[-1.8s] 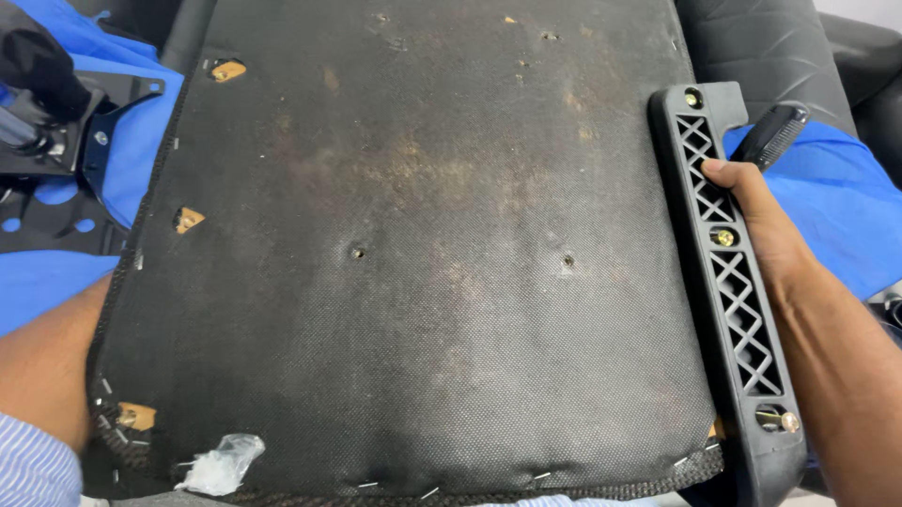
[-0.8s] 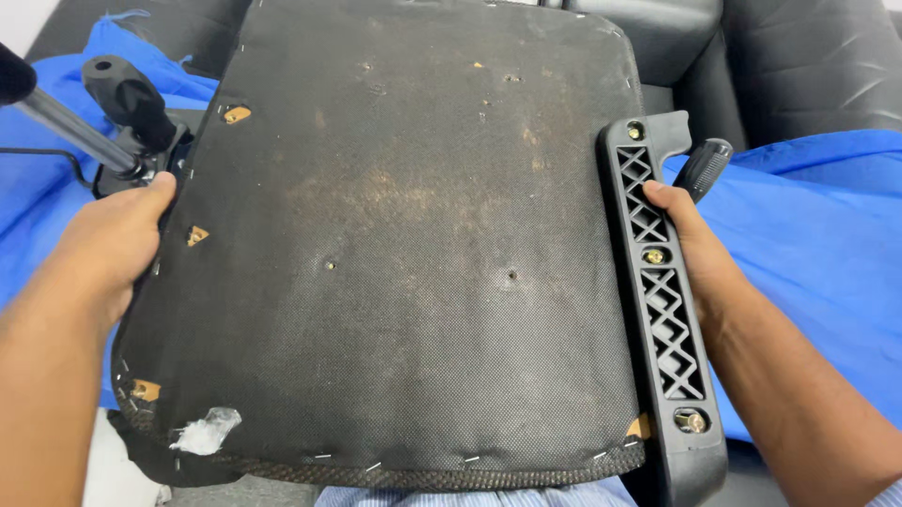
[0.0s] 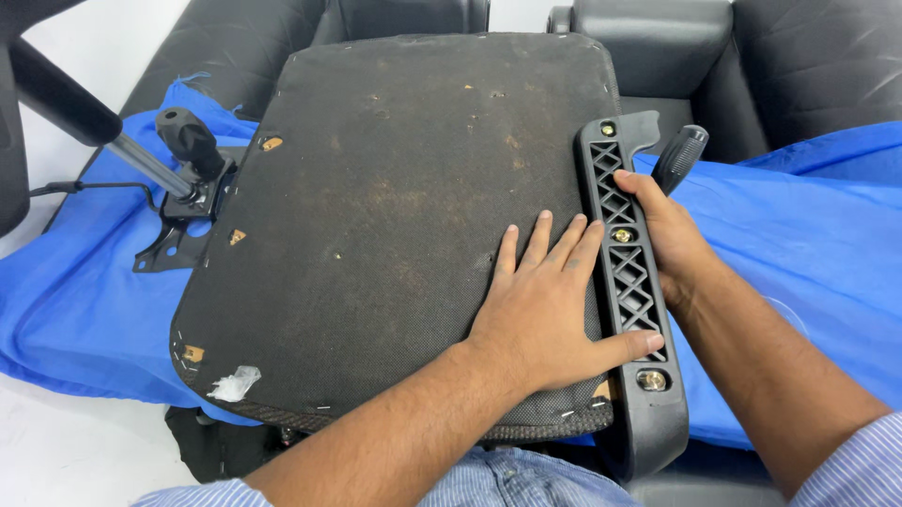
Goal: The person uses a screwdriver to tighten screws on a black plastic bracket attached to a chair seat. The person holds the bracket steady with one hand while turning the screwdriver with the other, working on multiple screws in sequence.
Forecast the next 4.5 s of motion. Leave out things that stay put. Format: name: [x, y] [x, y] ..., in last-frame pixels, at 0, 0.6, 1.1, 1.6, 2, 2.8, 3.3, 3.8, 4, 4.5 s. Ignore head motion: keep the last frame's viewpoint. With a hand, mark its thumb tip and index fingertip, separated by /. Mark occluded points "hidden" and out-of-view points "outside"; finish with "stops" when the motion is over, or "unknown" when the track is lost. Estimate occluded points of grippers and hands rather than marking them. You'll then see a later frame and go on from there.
black-handled screwdriver: [674, 166] [652, 169] [750, 119] [793, 114] [725, 104] [561, 116] [567, 135] [577, 139] [579, 139] [588, 159]
right hand: [620, 176]/[597, 198] [637, 173]/[604, 195] [743, 113]/[731, 99] [789, 98]/[780, 83] [717, 103]/[708, 73] [639, 243]/[626, 230] [649, 349]/[663, 287] [625, 288]/[641, 245] [626, 284]/[639, 248] [634, 274]/[640, 245]

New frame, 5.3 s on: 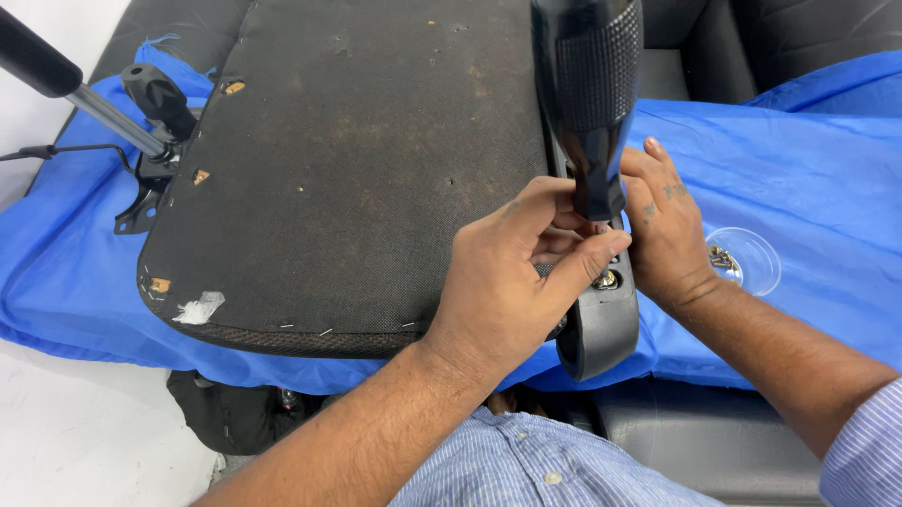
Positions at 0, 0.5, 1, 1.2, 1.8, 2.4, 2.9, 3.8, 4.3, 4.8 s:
black plastic armrest bracket: [578, 172] [582, 172] [575, 193] [578, 202] [584, 191] [573, 128] [605, 333] [564, 162] [584, 203] [566, 179]
black-handled screwdriver: [595, 155] [645, 154] [595, 132] [627, 134] [639, 121] [654, 129] [601, 129] [695, 96] [394, 159] [475, 156]
left hand: [623, 245]/[604, 207] [632, 252]/[622, 202] [640, 251]/[595, 119] [715, 200]/[657, 160] [697, 163]/[657, 111] [739, 141]/[678, 221] [720, 127]/[658, 220] [770, 121]/[691, 186] [449, 149]/[428, 186] [478, 192]/[464, 161]
right hand: [599, 212]/[603, 183] [594, 220]/[591, 174] [593, 221]/[599, 193] [588, 207]/[586, 184] [588, 209]/[590, 178] [586, 205]/[597, 173] [585, 187]/[583, 167] [586, 210]/[594, 178] [607, 242]/[592, 182] [612, 144]/[597, 121]

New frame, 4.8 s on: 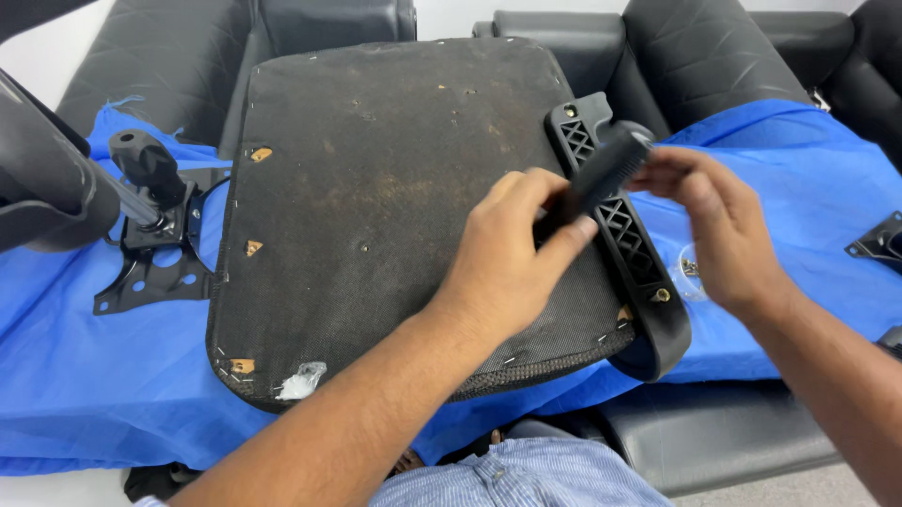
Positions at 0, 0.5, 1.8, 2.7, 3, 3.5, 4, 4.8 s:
black fabric chair seat: [409, 201] [409, 201] [422, 164] [423, 210] [427, 202] [419, 205] [429, 211] [428, 208]
black-handled screwdriver: [581, 194] [744, 137] [810, 122] [565, 92] [545, 103] [542, 86] [542, 26] [568, 22]
left hand: [589, 224]/[566, 200] [648, 285]/[620, 287] [585, 188]/[547, 156] [583, 131]/[571, 139] [568, 145]/[560, 153] [572, 126]/[564, 135] [576, 57]/[543, 23] [588, 59]/[564, 32]
right hand: [678, 179]/[645, 161] [795, 96]/[747, 107] [835, 101]/[815, 95] [623, 117]/[604, 150] [587, 138]/[558, 185] [585, 143]/[566, 184] [588, 149]/[564, 186] [590, 151]/[562, 189]

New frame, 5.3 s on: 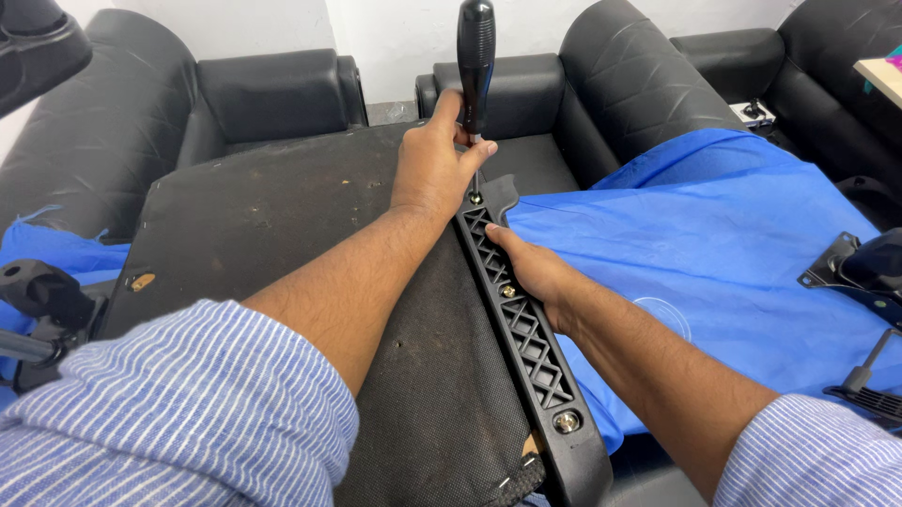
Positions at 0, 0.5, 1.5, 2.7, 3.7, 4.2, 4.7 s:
black-handled screwdriver: [475, 101] [465, 101] [470, 102] [456, 102] [473, 108] [470, 104] [466, 102]
left hand: [492, 146]/[470, 114] [493, 119]/[474, 115] [494, 118]/[470, 115] [470, 118]/[454, 105] [481, 125]/[463, 99] [487, 120]/[464, 106] [480, 117]/[453, 99]

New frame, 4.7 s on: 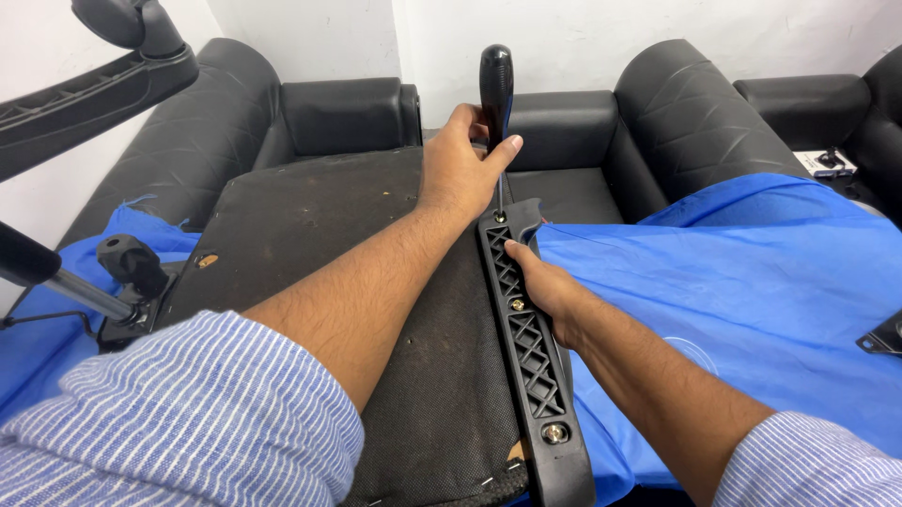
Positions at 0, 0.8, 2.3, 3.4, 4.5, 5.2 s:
black-handled screwdriver: [498, 130] [486, 145] [503, 132] [481, 137] [477, 137] [494, 138]
left hand: [509, 144]/[486, 126] [507, 152]/[486, 145] [513, 152]/[496, 130] [495, 154]/[476, 136] [499, 147]/[475, 142] [502, 154]/[483, 138]

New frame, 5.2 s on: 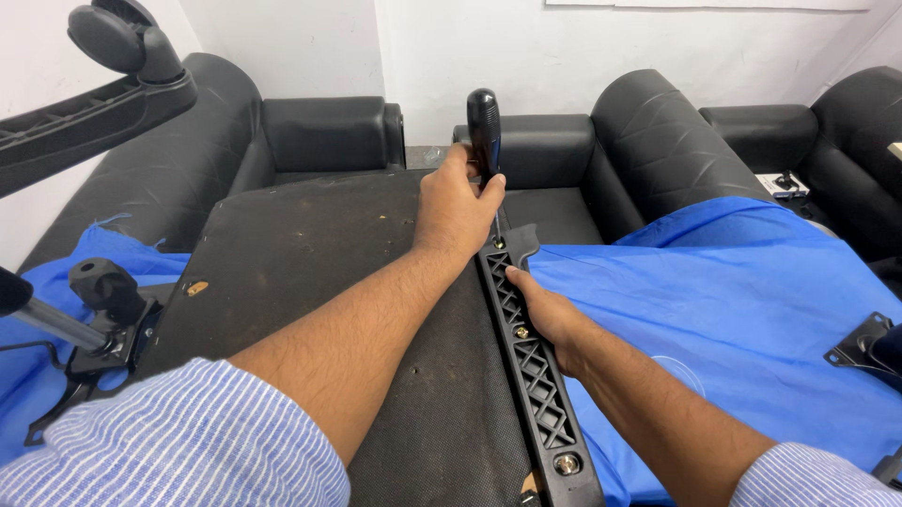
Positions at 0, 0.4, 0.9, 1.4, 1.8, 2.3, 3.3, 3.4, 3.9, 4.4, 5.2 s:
left hand: [497, 178]/[478, 162] [505, 175]/[486, 171] [509, 179]/[496, 152] [515, 173]/[491, 166] [508, 181]/[494, 171] [507, 175]/[488, 160] [504, 179]/[488, 159] [514, 173]/[494, 164] [500, 171]/[483, 154] [499, 174]/[475, 155] [520, 168]/[498, 145]

